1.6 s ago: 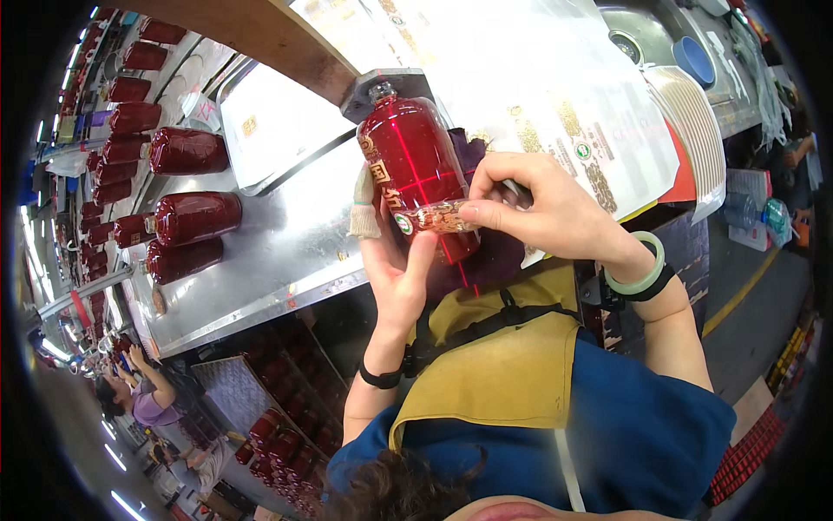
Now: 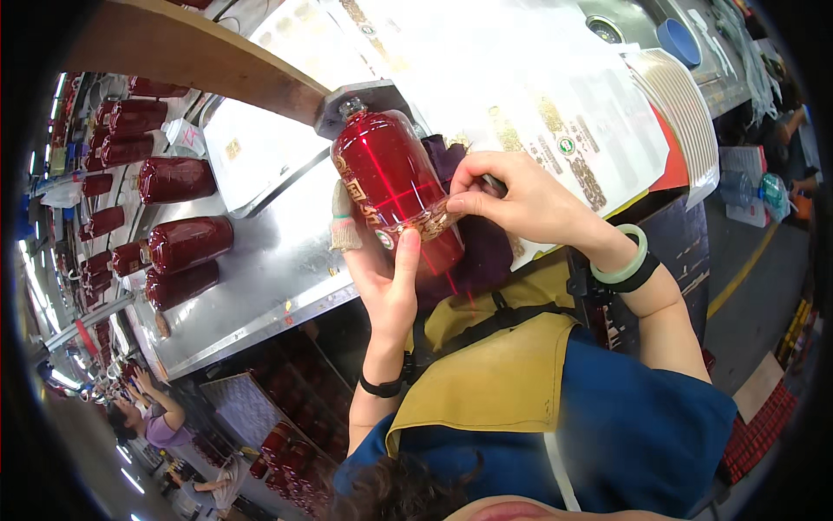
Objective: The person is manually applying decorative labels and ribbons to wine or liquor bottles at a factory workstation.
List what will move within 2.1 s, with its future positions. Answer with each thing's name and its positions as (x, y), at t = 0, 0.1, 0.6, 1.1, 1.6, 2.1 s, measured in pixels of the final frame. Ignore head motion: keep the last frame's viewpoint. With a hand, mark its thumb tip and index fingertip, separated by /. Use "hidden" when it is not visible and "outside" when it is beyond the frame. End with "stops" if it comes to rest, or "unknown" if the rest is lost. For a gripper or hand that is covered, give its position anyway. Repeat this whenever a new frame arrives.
small dark green scraper: (492, 185) (490, 185) (483, 176) (462, 195) (472, 194) (478, 193)
right hand: (453, 206)/(461, 202) (453, 204)/(461, 200) (483, 165)/(475, 137) (469, 188)/(456, 168) (440, 235)/(443, 161) (440, 239)/(436, 162)

